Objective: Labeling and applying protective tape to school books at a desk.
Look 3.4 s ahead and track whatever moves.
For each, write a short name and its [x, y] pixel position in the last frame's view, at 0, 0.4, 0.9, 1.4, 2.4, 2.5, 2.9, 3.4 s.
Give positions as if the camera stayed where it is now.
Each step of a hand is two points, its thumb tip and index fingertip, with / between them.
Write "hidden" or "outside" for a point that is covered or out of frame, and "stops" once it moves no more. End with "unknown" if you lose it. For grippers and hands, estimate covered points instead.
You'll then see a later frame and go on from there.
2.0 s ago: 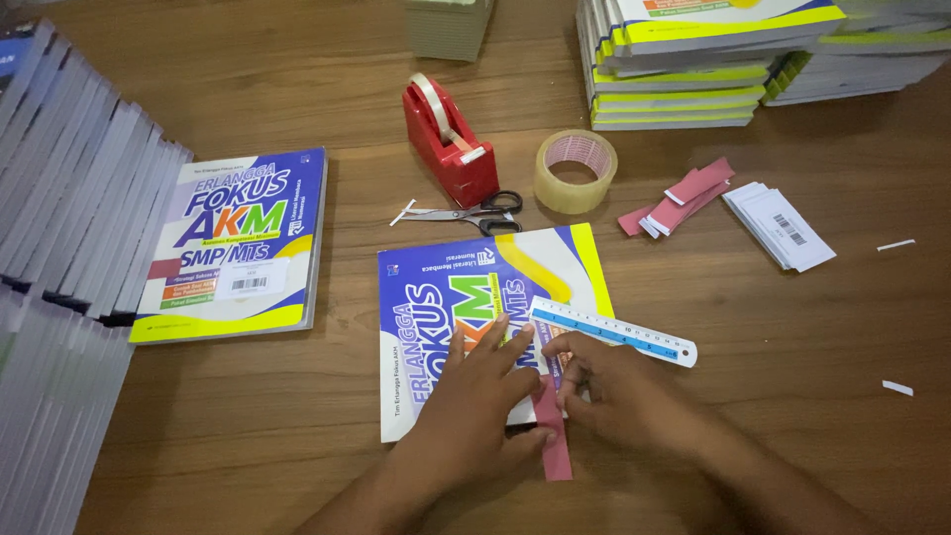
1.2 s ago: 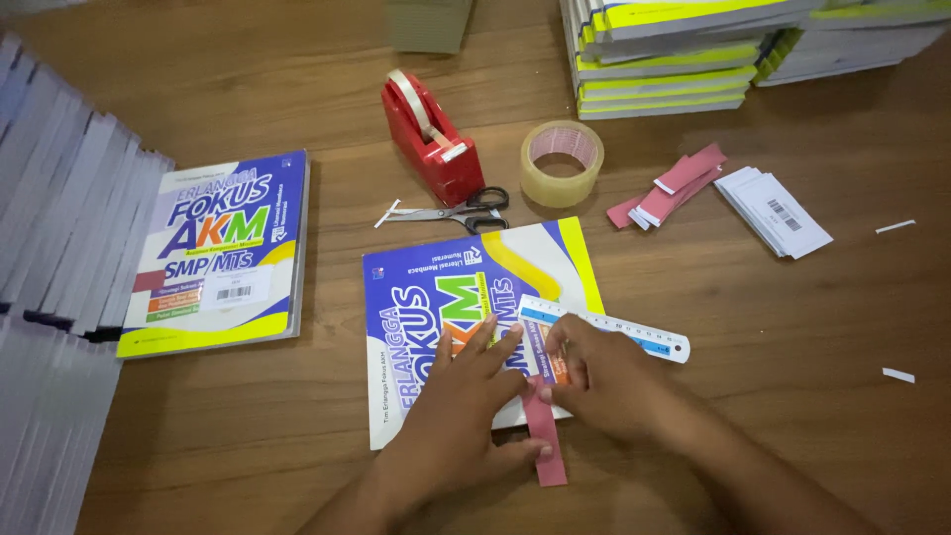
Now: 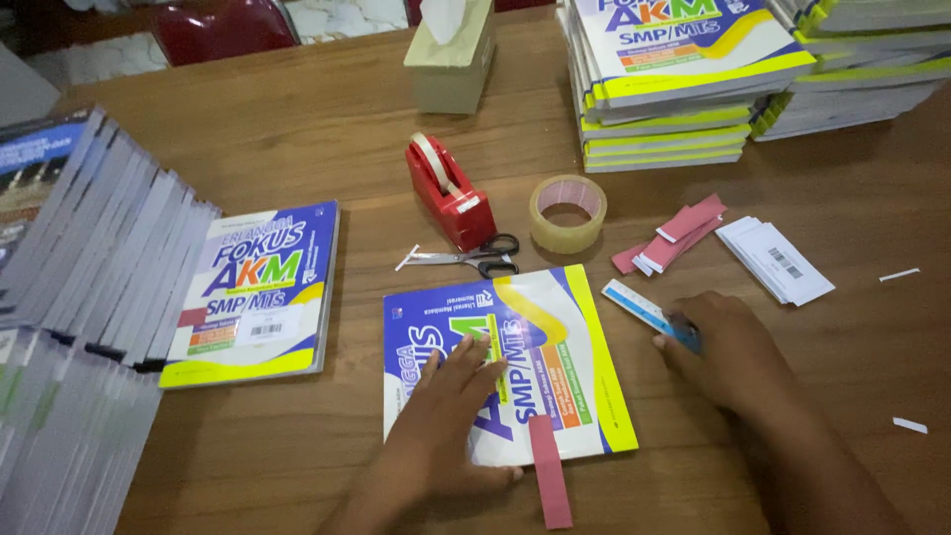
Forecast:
blue, white and yellow AKM book: [505, 366] [505, 358] [500, 325] [511, 315] stops
blue and white ruler: [661, 321] [680, 330] stops
roll of wide clear tape: [568, 213] [561, 213] [538, 219] [581, 305] [572, 336] [570, 356] [588, 365] [592, 374]
pink paper label strip: [550, 471] [550, 471] [563, 401] [597, 431] stops
left hand: [512, 479]/[505, 367] [514, 465]/[504, 356] [527, 418]/[503, 314] [548, 335]/[552, 261] [538, 326]/[543, 321] [543, 324]/[546, 320] [561, 347]/[568, 325] [556, 351]/[564, 318]
right hand: [664, 346]/[673, 324] [594, 247]/[576, 232] [566, 271]/[561, 233] [608, 360]/[599, 341] [589, 404]/[593, 371] [572, 428]/[581, 377] [587, 424]/[599, 403] [589, 432]/[606, 412]

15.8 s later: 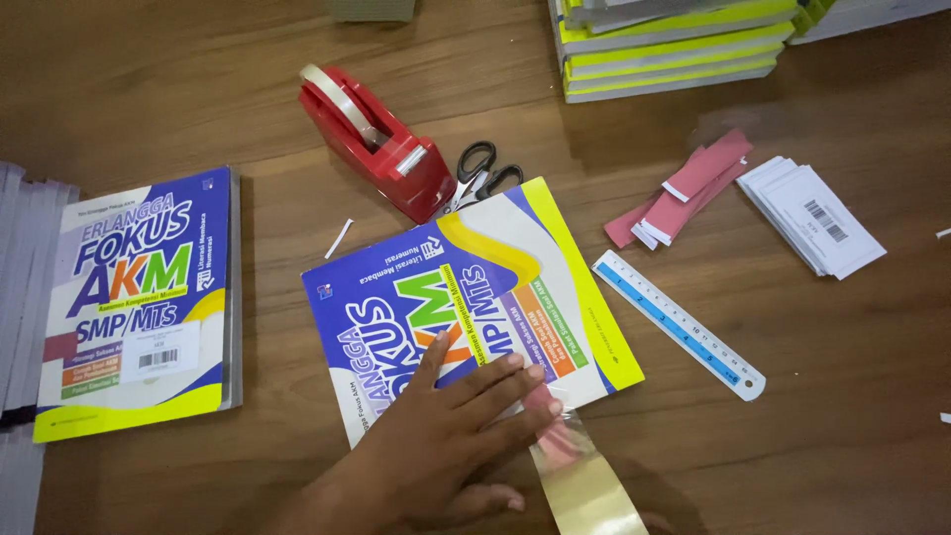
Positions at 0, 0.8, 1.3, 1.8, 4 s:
blue, white and yellow AKM book: [468, 321] [481, 330] [482, 352] outside [515, 494]
roll of wide clear tape: hidden hidden [610, 517] outside [553, 404]
pink paper label strip: [553, 431] [555, 429] [551, 412] outside hidden
left hand: [527, 509]/[551, 409] [519, 486]/[501, 368] [482, 455]/[452, 409] outside/[458, 534] [480, 413]/[471, 358]

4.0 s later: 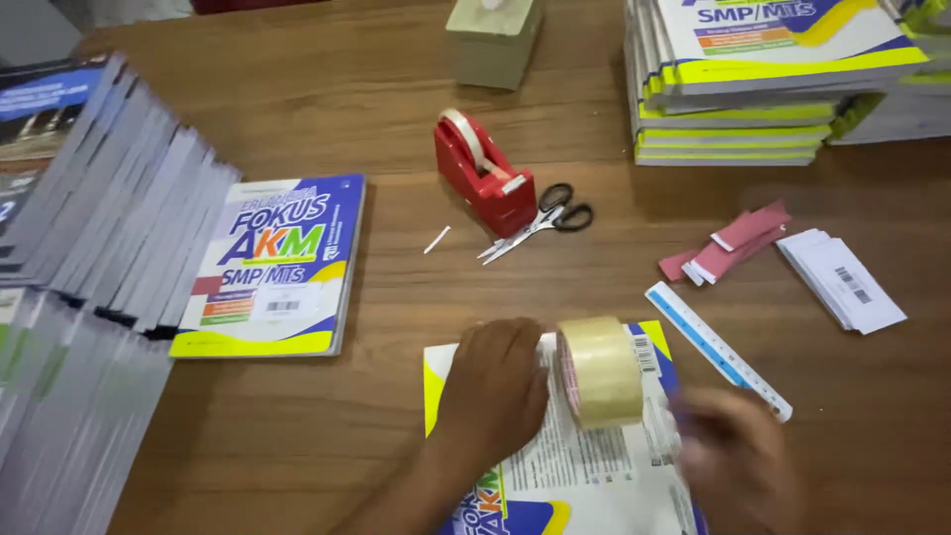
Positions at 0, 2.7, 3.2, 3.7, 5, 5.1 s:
blue, white and yellow AKM book: [562, 438] [565, 430] [527, 396] [566, 460] [628, 439] [628, 440]
roll of wide clear tape: [600, 372] hidden [511, 345] [528, 407] [581, 433] [583, 438]
pink paper label strip: hidden [592, 353] [530, 416] [468, 480] outside outside
left hand: [540, 373]/[540, 328] [549, 440]/[586, 359] [504, 393]/[473, 324] outside/[476, 452] outside outside/[573, 523]

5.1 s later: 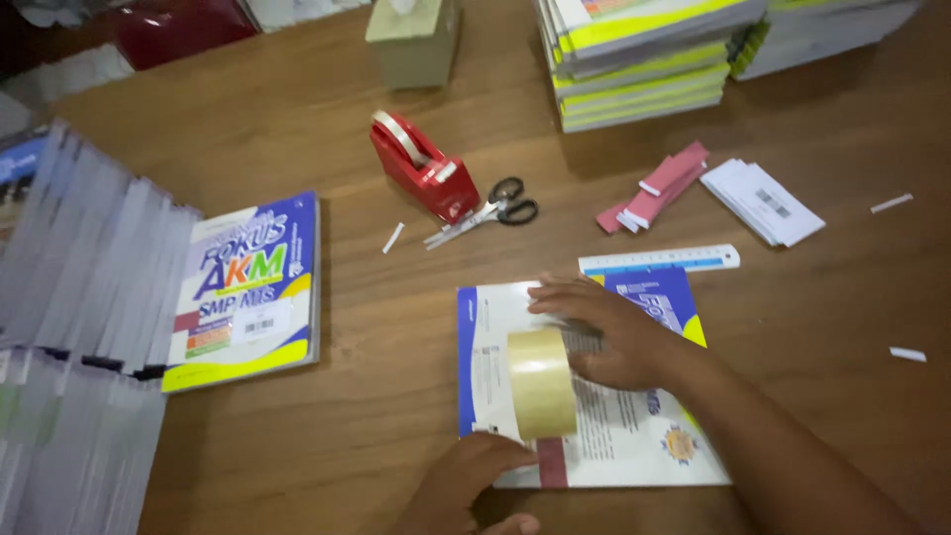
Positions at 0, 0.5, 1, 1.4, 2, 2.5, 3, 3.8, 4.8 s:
blue, white and yellow AKM book: [590, 380] [574, 366] stops
roll of wide clear tape: [542, 383] [538, 376] [538, 376] [538, 376] [538, 376] [538, 376] [538, 376] [534, 362] [531, 361]
black-handled scissors: [484, 214] [490, 209] [509, 230] [521, 237] [536, 221] [569, 215] [681, 338] [661, 454] [615, 449]
pink paper label strip: [551, 462] hidden hidden hidden [529, 438] stops
left hand: [535, 522]/[538, 459] [472, 267]/[457, 238] [480, 261]/[461, 224] [475, 260]/[447, 225] [494, 263]/[486, 217] [476, 251]/[475, 222] [480, 444]/[482, 296] [530, 377]/[521, 305] [525, 379]/[517, 300]
right hand: [571, 363]/[538, 312] [517, 197]/[509, 178] [537, 232]/[525, 218] [553, 248]/[547, 225] [567, 254]/[565, 187] [586, 259]/[605, 199] [680, 406]/[679, 365] [714, 508]/[705, 445] [657, 490]/[651, 420]

